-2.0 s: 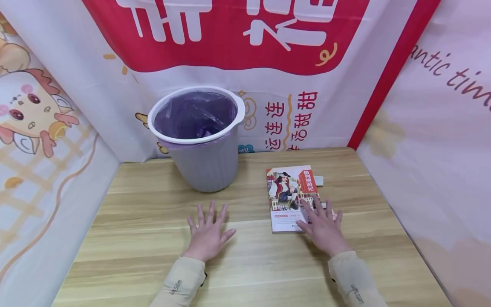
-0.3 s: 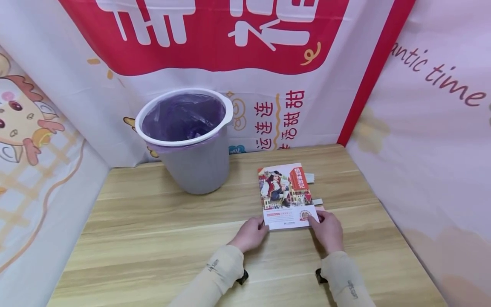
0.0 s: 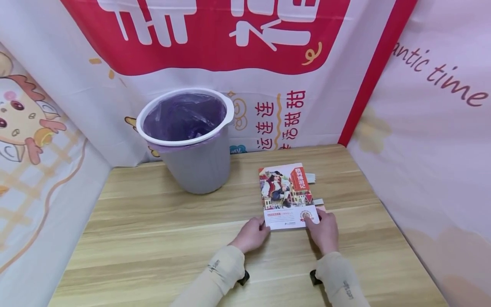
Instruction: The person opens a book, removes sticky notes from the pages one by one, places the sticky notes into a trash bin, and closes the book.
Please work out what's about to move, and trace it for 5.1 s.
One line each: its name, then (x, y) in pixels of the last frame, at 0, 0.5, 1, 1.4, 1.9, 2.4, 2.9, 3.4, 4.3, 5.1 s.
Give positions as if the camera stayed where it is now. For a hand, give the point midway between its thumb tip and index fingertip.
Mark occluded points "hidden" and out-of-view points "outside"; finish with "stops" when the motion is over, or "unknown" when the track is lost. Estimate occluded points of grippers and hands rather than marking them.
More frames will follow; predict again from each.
illustrated paperback book: (288, 196) (288, 196) (288, 195) (287, 194) (286, 196) (282, 202) (264, 214) (256, 220) stops
left hand: (267, 223) (267, 226) (267, 226) (265, 221) (240, 219) (217, 215) (206, 206) (203, 200) (232, 208) (248, 211)
right hand: (306, 212) (308, 211) (306, 212) (295, 213) (281, 215) (271, 219) (244, 238) (224, 250) (225, 258) (278, 217)

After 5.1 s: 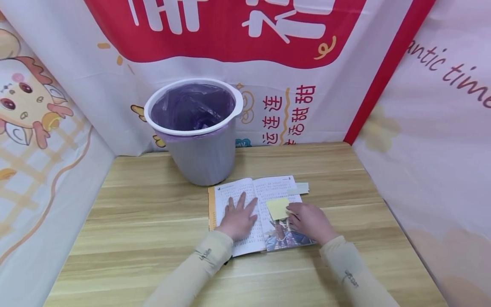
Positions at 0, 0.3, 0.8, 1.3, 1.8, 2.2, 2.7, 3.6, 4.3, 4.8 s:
yellow square sticky note: (278, 208) (278, 208) (277, 211) (276, 210) (276, 209) (278, 207) (283, 204) (300, 194) (316, 178) (312, 144)
left hand: (252, 206) (257, 212) (254, 214) stops
right hand: (283, 212) (280, 217) (271, 220) (268, 219) (272, 213) (278, 209) (286, 203) (306, 193) (324, 180) (319, 146)

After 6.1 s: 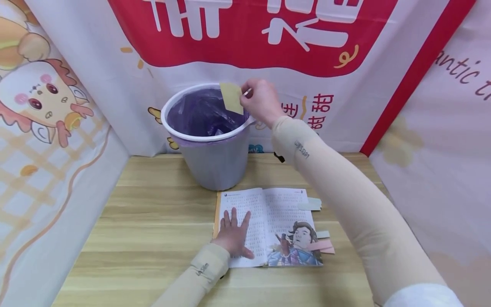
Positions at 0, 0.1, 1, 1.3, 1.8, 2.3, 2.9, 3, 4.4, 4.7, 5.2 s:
right hand: (236, 97) (233, 99) (231, 100) (247, 95) (296, 122) (317, 171) (319, 211) (320, 215) (316, 243) stops

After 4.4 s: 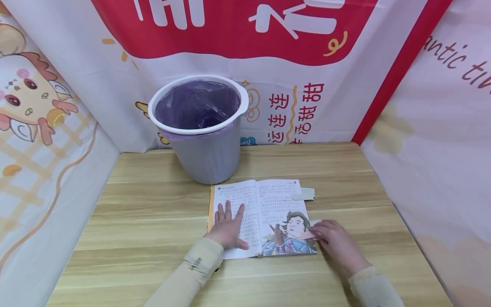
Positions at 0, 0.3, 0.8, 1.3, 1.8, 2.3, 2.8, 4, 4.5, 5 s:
pink sticky note strip: (310, 234) (310, 234) (310, 234) (313, 230) (319, 225) (326, 207) (320, 165) (222, 104) (216, 110) hidden
right hand: (309, 233) (310, 233) (310, 233) (310, 230) (315, 223) (322, 209) (315, 167) (227, 104) (219, 108) (218, 109)

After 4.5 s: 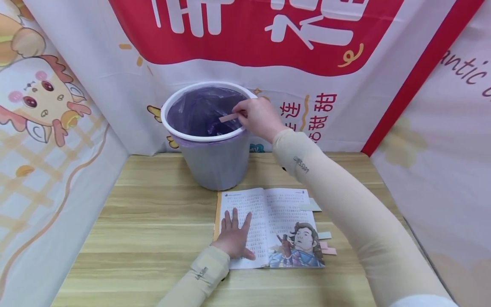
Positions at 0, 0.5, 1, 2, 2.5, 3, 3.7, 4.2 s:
right hand: (232, 115) (230, 116) (262, 110) (332, 162) (341, 191) (338, 218) (331, 226) (324, 223)

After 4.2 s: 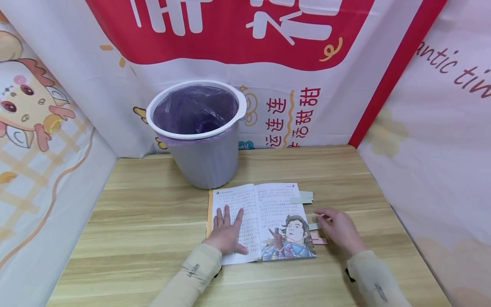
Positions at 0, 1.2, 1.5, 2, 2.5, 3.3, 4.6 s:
pale green sticky note strip: (302, 200) (301, 200) (300, 200) (300, 199) (300, 199) (301, 172) (221, 102)
right hand: (312, 215) (301, 202) (300, 201) (300, 200) (300, 199) (303, 173) (226, 110)

